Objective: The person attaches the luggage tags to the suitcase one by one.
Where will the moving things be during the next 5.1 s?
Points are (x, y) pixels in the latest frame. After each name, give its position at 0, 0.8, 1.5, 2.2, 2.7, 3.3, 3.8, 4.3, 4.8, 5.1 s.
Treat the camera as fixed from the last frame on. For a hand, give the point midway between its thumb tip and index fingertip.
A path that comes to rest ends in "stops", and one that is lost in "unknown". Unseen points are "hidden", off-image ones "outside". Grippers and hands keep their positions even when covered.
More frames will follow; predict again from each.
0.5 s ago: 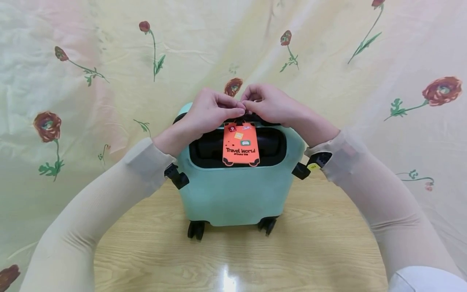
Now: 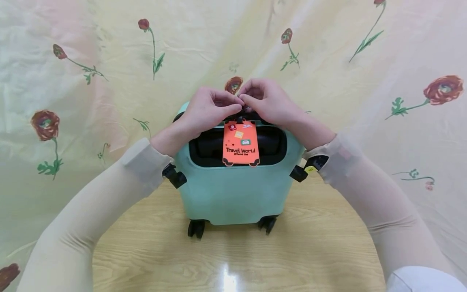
right hand: (246, 98) (245, 101) (245, 100) (248, 99) (252, 96) (251, 97) (256, 96) (252, 98) (254, 98) (256, 95)

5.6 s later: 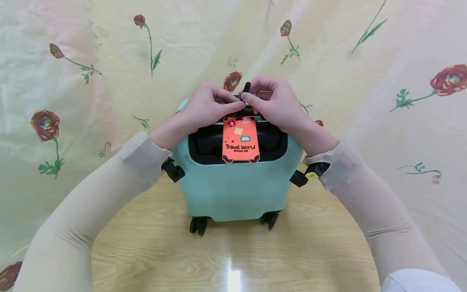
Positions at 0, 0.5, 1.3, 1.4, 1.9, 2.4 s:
left hand: (252, 105) (251, 107) (251, 106) (252, 107) (252, 106) (234, 103)
right hand: (250, 96) (250, 95) (249, 96) (250, 96) (252, 92) (263, 95)

